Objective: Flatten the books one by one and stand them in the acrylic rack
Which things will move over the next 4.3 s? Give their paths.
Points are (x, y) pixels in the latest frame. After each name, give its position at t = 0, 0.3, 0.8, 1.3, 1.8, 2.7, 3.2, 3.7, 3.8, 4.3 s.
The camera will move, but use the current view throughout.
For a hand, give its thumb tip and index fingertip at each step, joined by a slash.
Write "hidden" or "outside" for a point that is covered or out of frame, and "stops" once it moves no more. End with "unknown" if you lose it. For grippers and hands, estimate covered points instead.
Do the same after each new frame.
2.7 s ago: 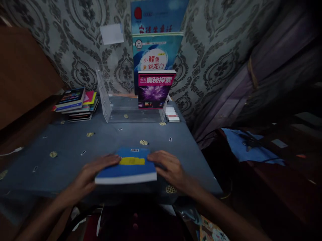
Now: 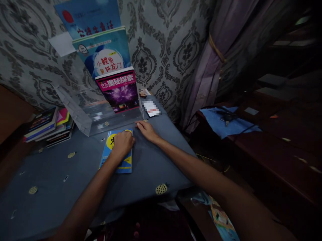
blue book with yellow heart: (117, 151) (118, 150) (118, 150) (117, 150) (119, 143) (118, 143) stops
left hand: (131, 136)/(129, 138) (130, 134)/(127, 138) (130, 134)/(127, 138) (129, 170)/(130, 147) (130, 160)/(129, 145) (126, 157)/(127, 151) (127, 160)/(128, 151) (119, 173)/(124, 162) (111, 175)/(116, 164) (130, 170)/(134, 158)
right hand: (137, 123)/(132, 123) (136, 123)/(132, 123) (135, 123)/(130, 120) (131, 132)/(128, 129) (128, 129)/(125, 127) (132, 145)/(126, 145) (131, 154)/(126, 146) (133, 159)/(128, 143) stops

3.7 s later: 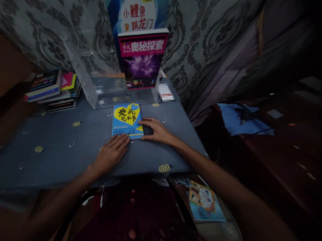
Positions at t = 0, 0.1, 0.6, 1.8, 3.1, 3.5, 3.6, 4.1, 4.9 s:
blue book with yellow heart: (127, 121) (127, 121) (127, 122) (129, 123) (129, 122) (128, 121) (128, 119) (129, 117) (129, 106)
left hand: (126, 148)/(132, 140) (118, 149)/(124, 140) (137, 148)/(142, 137) (123, 111)/(125, 107) (119, 110)/(118, 109) (120, 108)/(118, 108) (119, 108)/(118, 107) (118, 108)/(119, 102) (119, 116)/(122, 113)
right hand: (140, 138)/(137, 122) (140, 138)/(137, 122) (141, 138)/(137, 122) (131, 116)/(133, 106) (131, 122)/(135, 112) (132, 118)/(136, 108) (134, 116)/(139, 105) (135, 112)/(141, 113) (141, 107)/(140, 104)

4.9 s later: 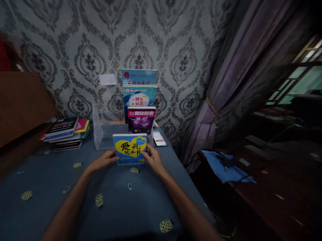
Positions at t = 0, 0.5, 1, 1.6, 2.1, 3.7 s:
blue book with yellow heart: (130, 149) (144, 121) (144, 120) (147, 121) (147, 126) (137, 140)
right hand: (140, 151)/(139, 149) (150, 124)/(150, 121) unknown

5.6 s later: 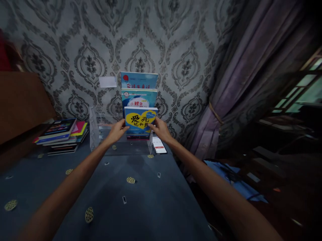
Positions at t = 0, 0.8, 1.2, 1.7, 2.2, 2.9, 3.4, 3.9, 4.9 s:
left hand: (129, 127)/(129, 125) (127, 129)/(127, 125) (128, 128)/(128, 125) (129, 128)/(128, 126) (129, 127)/(129, 126) (128, 125)/(129, 117) (127, 125)/(128, 121) (127, 126)/(127, 127) (127, 126)/(127, 129)
right hand: (147, 123)/(147, 119) (147, 128)/(147, 125) (148, 128)/(148, 126) (149, 126)/(148, 120) (150, 127)/(148, 121) (149, 121)/(152, 111) (150, 123)/(151, 113) (154, 124)/(152, 118) unknown

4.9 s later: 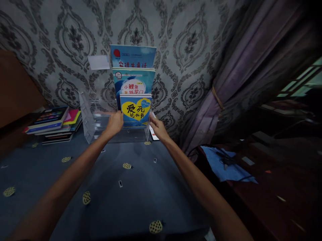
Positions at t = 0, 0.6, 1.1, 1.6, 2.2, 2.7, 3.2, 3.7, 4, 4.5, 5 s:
black book with colorful pictures: (49, 116) (49, 116) (49, 116) (49, 116) (49, 116) (49, 116) (49, 118) (48, 119) (48, 122) (47, 127) (55, 145)
left hand: (122, 113)/(123, 116) (122, 115)/(123, 116) (122, 119)/(122, 120) (121, 119)/(123, 122) (121, 120)/(123, 122) (115, 125)/(118, 120) (56, 123)/(53, 117) (59, 124)/(54, 121) (55, 131)/(56, 125) (55, 135)/(58, 132) (61, 158)/(66, 151)

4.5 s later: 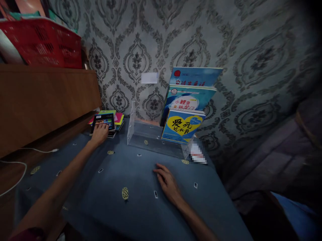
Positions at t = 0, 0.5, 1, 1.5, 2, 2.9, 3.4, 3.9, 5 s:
black book with colorful pictures: (103, 123) (106, 139) (107, 153) (107, 155) (109, 166) (140, 178) (162, 181) stops
left hand: (107, 130)/(109, 128) (109, 150)/(111, 146) (110, 150)/(109, 147) (110, 145)/(110, 140) (115, 153)/(115, 147) (145, 163)/(144, 156) (160, 163)/(160, 156) (148, 154)/(153, 152) (150, 157)/(155, 153)
right hand: (158, 174)/(152, 171) (157, 174)/(151, 172) (156, 175)/(150, 171) (157, 174)/(150, 171) (158, 174)/(152, 170) (178, 172)/(176, 165) (177, 172)/(174, 165) (169, 170)/(165, 162) (161, 166)/(159, 159)

